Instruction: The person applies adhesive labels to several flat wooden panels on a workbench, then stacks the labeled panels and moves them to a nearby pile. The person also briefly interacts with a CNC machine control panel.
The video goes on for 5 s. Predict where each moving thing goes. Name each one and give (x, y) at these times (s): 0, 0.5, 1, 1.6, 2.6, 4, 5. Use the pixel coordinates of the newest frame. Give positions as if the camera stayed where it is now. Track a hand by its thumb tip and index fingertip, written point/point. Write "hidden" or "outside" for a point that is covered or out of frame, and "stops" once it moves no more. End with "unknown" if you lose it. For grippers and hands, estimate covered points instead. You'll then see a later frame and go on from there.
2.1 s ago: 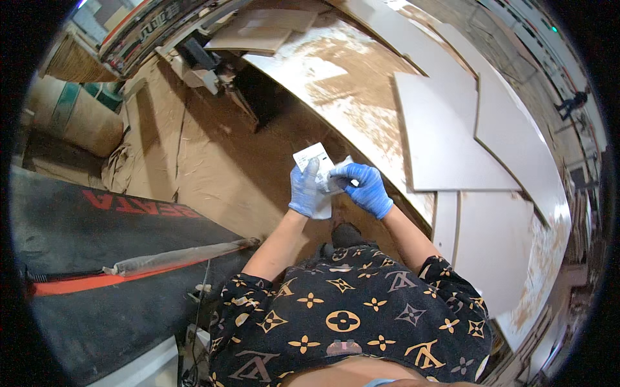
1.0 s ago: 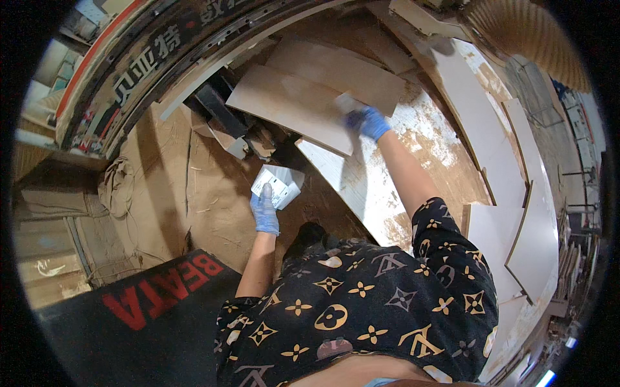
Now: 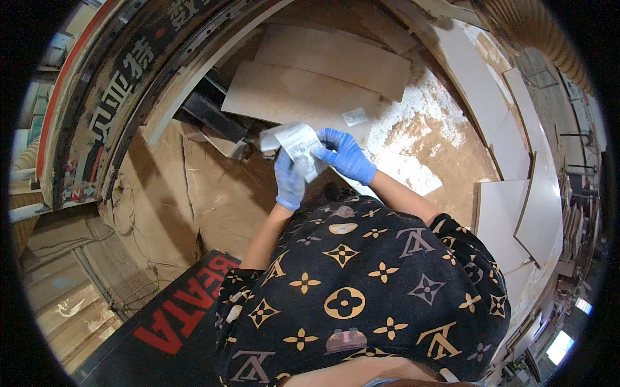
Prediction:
white label backing strip: (296, 147) (297, 146) (304, 147) (311, 147) (322, 159) (326, 165) (319, 168)
white printed label: hidden (269, 132) (269, 132) (289, 129) (371, 36) (325, 86) (325, 86)
beige rectangular panel: (334, 58) (334, 58) (334, 58) (334, 58) (334, 58) (325, 92) (303, 113)
thin wooden offcut with a wide tab: hidden hidden hidden hidden hidden (389, 26) (373, 23)
left hand: (303, 156)/(299, 137) (247, 123)/(244, 117) (262, 123)/(259, 116) (274, 117)/(271, 108) (288, 141)/(286, 138) (284, 148)/(290, 139) (292, 148)/(295, 145)
right hand: (314, 152)/(310, 141) (358, 176)/(352, 170) (352, 165)/(343, 147) (297, 126)/(282, 112) (372, 42)/(374, 42) (356, 78)/(354, 74) (401, 60)/(413, 43)

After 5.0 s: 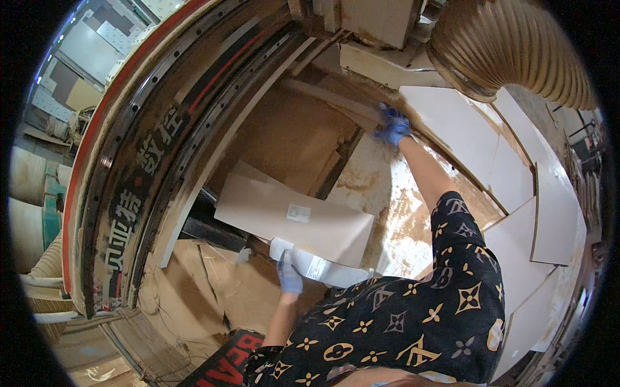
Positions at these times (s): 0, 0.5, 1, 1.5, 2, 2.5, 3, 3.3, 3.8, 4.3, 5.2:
thin wooden offcut with a wide tab: (339, 103) (339, 105) (349, 105) (363, 124) (364, 128) (377, 146) (500, 269) hidden hidden hidden hidden
left hand: (288, 254)/(292, 248) (291, 255)/(290, 248) (288, 251)/(289, 245) (294, 252)/(297, 248) (289, 251)/(290, 244) (288, 250)/(288, 243) (286, 251)/(287, 245) (288, 255)/(291, 250) (301, 259)/(299, 257) (302, 265)/(302, 263) (294, 247)/(295, 241)
right hand: (377, 132)/(385, 106) (364, 125)/(372, 120) (364, 119)/(369, 117) (382, 135)/(380, 137) (373, 126)/(373, 128) (383, 151)/(378, 155) (502, 284)/(496, 280) (525, 106)/(519, 107) (333, 97)/(334, 101) (299, 73)/(307, 79) (408, 194)/(418, 184)

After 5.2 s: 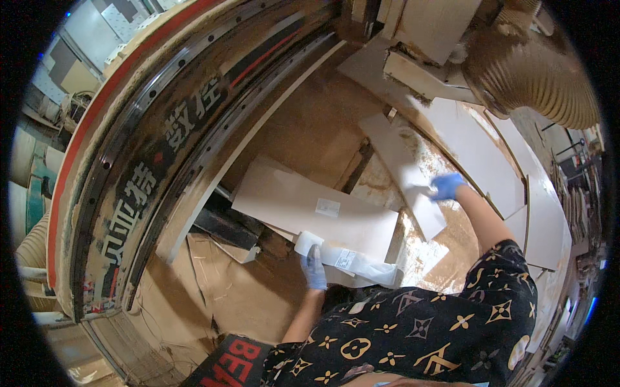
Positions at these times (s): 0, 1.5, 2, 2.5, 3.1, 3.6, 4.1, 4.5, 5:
white label backing strip: (347, 260) (322, 251) (327, 254) (320, 262) (295, 281) (311, 230) (425, 282) (475, 317) (505, 295)
white printed label: (344, 259) (322, 253) (326, 259) (335, 266) (356, 202) (349, 215) (457, 289) (508, 339) (517, 337)
beige rectangular panel: (276, 167) (276, 167) (276, 167) (276, 167) (276, 167) (304, 220) (436, 266) (513, 315) (519, 311)
beige rectangular panel: (315, 211) (315, 211) (315, 211) (315, 211) (315, 211) (321, 215) (448, 270) (512, 319) (520, 317)
narrow beige panel: (403, 174) (407, 182) (337, 204) (337, 204) (335, 194) (343, 209) (462, 276) (516, 336) (526, 327)
left hand: (317, 248)/(314, 242) (290, 238)/(284, 229) (295, 238)/(293, 227) (306, 247)/(307, 240) (262, 272)/(258, 266) (324, 234)/(307, 225) (429, 293)/(426, 273) (485, 311)/(485, 304) (516, 285)/(515, 277)
right hand: (429, 198)/(436, 189) (405, 210)/(422, 191) (335, 252)/(333, 238) (342, 269)/(337, 266) (359, 202)/(368, 183) (347, 216)/(348, 210) (460, 290)/(458, 278) (508, 341)/(506, 335) (511, 315)/(514, 308)

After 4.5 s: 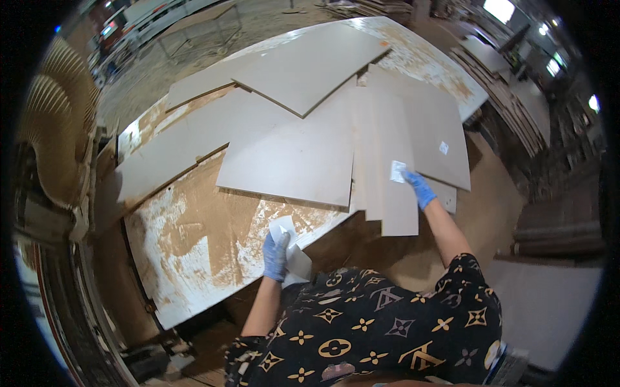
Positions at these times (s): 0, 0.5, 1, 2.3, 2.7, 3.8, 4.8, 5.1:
white label backing strip: (291, 249) (271, 205) (220, 214) (247, 192) (229, 208) (207, 217) (205, 197) (204, 198)
white printed label: (398, 171) (409, 151) stops
white printed label: hidden hidden hidden (243, 193) (222, 205) (171, 182) (174, 165) (174, 165)
white printed label: hidden hidden hidden hidden hidden (202, 216) (208, 196) (207, 194)
beige rectangular panel: (359, 160) (377, 138) stops
beige rectangular panel: (374, 158) (394, 146) stops
narrow beige panel: (396, 160) (406, 144) stops
left hand: (287, 234)/(285, 226) (259, 187)/(257, 182) (174, 196)/(172, 193) (217, 199)/(215, 198) (208, 214)/(205, 213) (181, 221)/(186, 220) (186, 196)/(188, 195) (193, 199)/(192, 197)
right hand: (400, 172)/(396, 170) (349, 171)/(350, 157) (273, 228)/(270, 223) (273, 176)/(269, 182) (228, 193)/(218, 192) (174, 177)/(176, 178) (204, 179)/(199, 179) (214, 190)/(210, 189)

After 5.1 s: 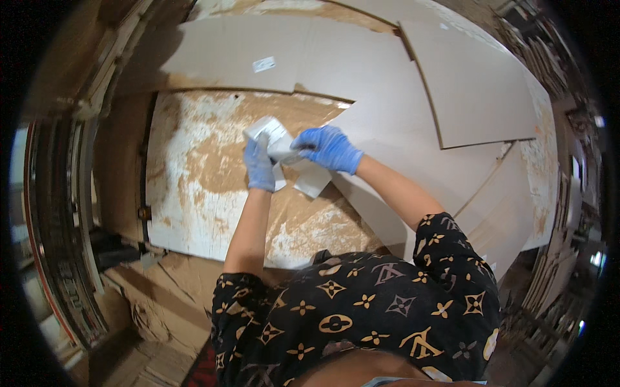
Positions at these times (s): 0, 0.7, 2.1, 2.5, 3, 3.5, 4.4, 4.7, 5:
white label backing strip: (281, 147) (276, 170) (278, 91) (343, 136) (390, 189) (400, 209) (307, 173) (359, 233) (372, 239)
white printed label: (289, 150) (345, 71) hidden hidden hidden hidden hidden hidden (353, 73)
white printed label: hidden hidden hidden (355, 163) (394, 192) (402, 212) (405, 217) (413, 223) (419, 226)
large beige panel: (412, 150) (412, 150) (369, 114) (377, 110) (377, 110) (377, 110) (356, 101) (388, 132) (406, 158)
left hand: (264, 136)/(263, 129) (248, 157)/(248, 150) (258, 76)/(266, 67) (351, 170)/(351, 159) (386, 191)/(385, 177) (398, 196)/(398, 193) (283, 135)/(284, 135) (352, 229)/(354, 217) (371, 236)/(371, 231)
right hand: (302, 153)/(297, 146) (346, 69)/(351, 66) (319, 173)/(311, 170) (389, 195)/(385, 175) (402, 217)/(404, 199) (410, 213)/(410, 202) (411, 223)/(413, 222) (419, 227)/(418, 223) (425, 231)/(424, 228)

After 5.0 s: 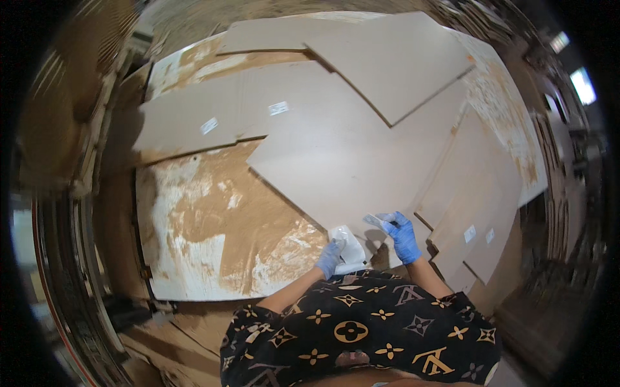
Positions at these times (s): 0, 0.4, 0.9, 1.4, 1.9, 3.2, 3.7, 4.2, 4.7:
white label backing strip: (348, 250) (323, 239) (271, 199) (303, 212) (319, 211) (507, 282) (497, 325) (489, 316) (482, 296)
white printed label: (376, 222) (367, 223) (370, 241) (381, 250) (392, 259) (489, 338) (488, 333) (479, 332) (476, 317)
large beige panel: (354, 164) (364, 155) (322, 134) (333, 154) stops
left hand: (345, 248)/(346, 243) (311, 218)/(315, 215) (246, 173)/(254, 173) (278, 197)/(280, 187) (311, 209)/(316, 209) (501, 283)/(505, 281) (500, 321)/(491, 326) (489, 321)/(486, 315) (472, 296)/(470, 291)
right hand: (383, 224)/(382, 221) (374, 225)/(374, 223) (381, 242)/(378, 241) (396, 282)/(389, 278) (396, 273)/(389, 256) (489, 345)/(490, 339) (488, 339)/(491, 334) (483, 333)/(483, 324) (483, 318)/(482, 309)

